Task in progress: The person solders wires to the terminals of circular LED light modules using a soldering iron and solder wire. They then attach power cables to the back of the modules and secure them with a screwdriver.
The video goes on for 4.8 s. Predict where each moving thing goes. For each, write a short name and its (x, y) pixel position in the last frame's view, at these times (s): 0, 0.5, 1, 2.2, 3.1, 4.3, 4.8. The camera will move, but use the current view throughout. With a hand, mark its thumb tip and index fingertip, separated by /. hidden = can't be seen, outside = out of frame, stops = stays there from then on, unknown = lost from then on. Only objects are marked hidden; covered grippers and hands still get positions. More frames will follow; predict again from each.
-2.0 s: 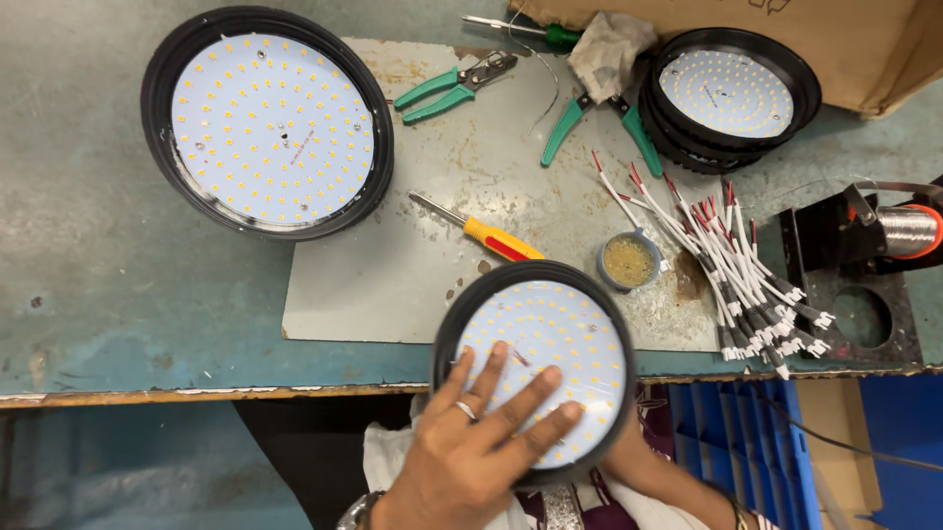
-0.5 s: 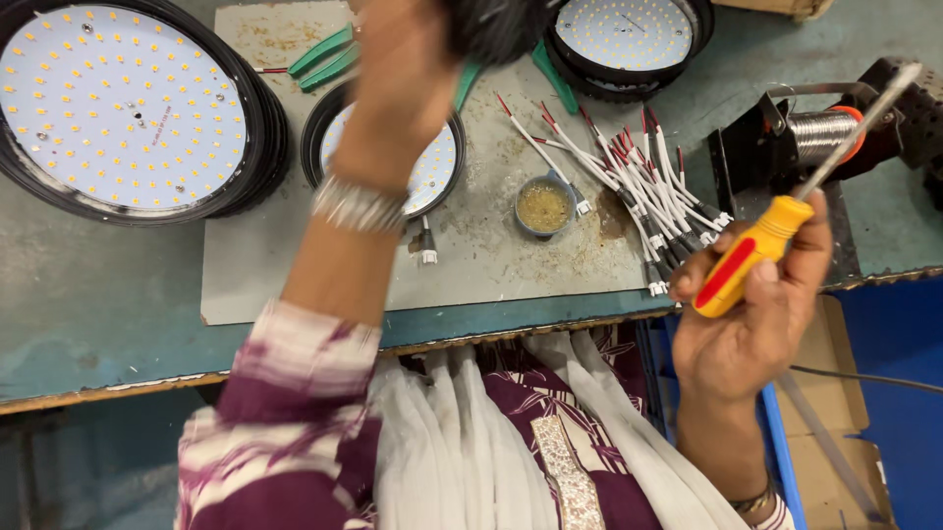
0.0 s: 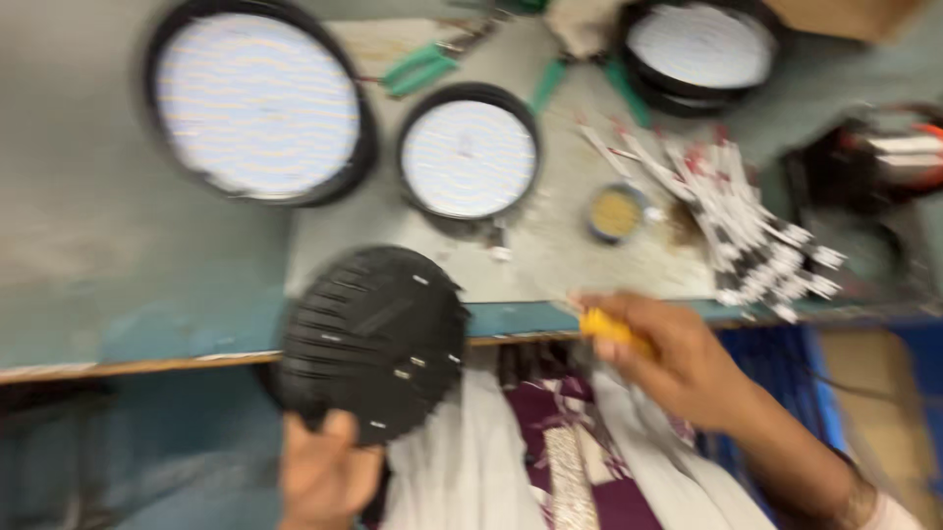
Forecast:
round black LED light module: (373, 344) (395, 356) (402, 371) (359, 321) (398, 258) (407, 266) (411, 270)
yellow and red screwdriver: (601, 324) (525, 359) (527, 390) (512, 228) stops
short white power cable with connector: hidden hidden hidden (657, 186) hidden (525, 276) (534, 259)
left hand: (347, 413)/(334, 349) (425, 430)/(421, 406) (435, 459)/(426, 415) (369, 384)/(371, 354) (420, 327)/(434, 306) (433, 336)/(444, 328) (431, 340)/(439, 330)
right hand: (605, 345)/(582, 300) (553, 399)/(495, 356) (528, 411)/(484, 377) (630, 136)/(640, 130) (620, 223)/(617, 210) (471, 296)/(474, 284) (471, 292)/(468, 276)

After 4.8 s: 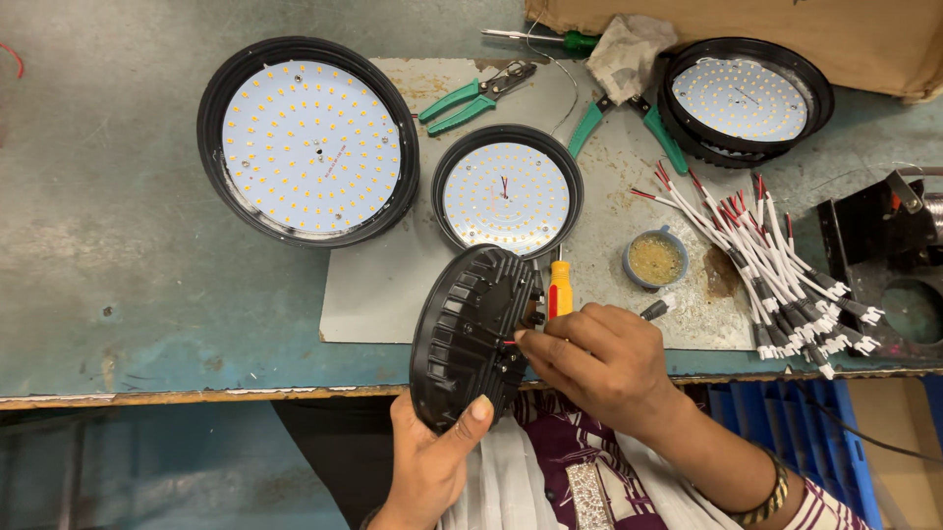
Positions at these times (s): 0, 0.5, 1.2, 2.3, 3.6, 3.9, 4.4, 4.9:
round black LED light module: (474, 337) (480, 337) (460, 348) (565, 375) (551, 358) (537, 353) (546, 361) (564, 207)
short white power cable with connector: (595, 325) (635, 307) (521, 330) hidden hidden hidden hidden (573, 291)
left hand: (483, 401)/(488, 389) (481, 400)/(489, 382) (480, 438)/(466, 402) (577, 467)/(615, 450) (562, 453)/(605, 431) (545, 444)/(590, 419) (534, 454)/(597, 411) (547, 310)/(609, 245)
right hand: (526, 354)/(527, 340) (548, 356)/(526, 337) (509, 356)/(519, 366) (603, 334)/(525, 339) (599, 337)/(541, 321) (587, 331)/(537, 313) (582, 360)/(557, 321) (578, 253)/(565, 259)

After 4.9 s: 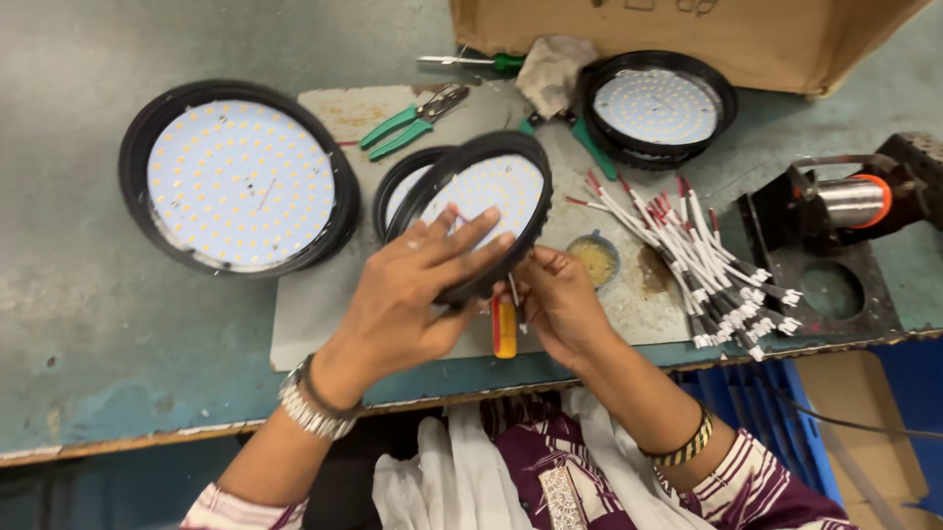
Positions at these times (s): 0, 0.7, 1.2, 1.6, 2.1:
round black LED light module: (471, 215) (446, 186) (478, 185) stops
round black LED light module: (657, 105) (657, 105) (658, 110) (667, 75) (383, 323)
yellow and red screwdriver: (502, 314) (527, 289) (571, 338) (622, 347) (623, 318)
short white power cable with connector: (514, 294) (494, 243) (499, 247) (503, 251) (507, 255)
left hand: (475, 314)/(518, 246) (465, 243)/(492, 190) (667, 186)/(663, 131) (710, 87)/(711, 60) (365, 364)/(365, 329)
right hand: (513, 257)/(504, 264) (500, 314)/(506, 273) (512, 354)/(519, 327) (558, 374)/(558, 351) (591, 346)/(585, 287)

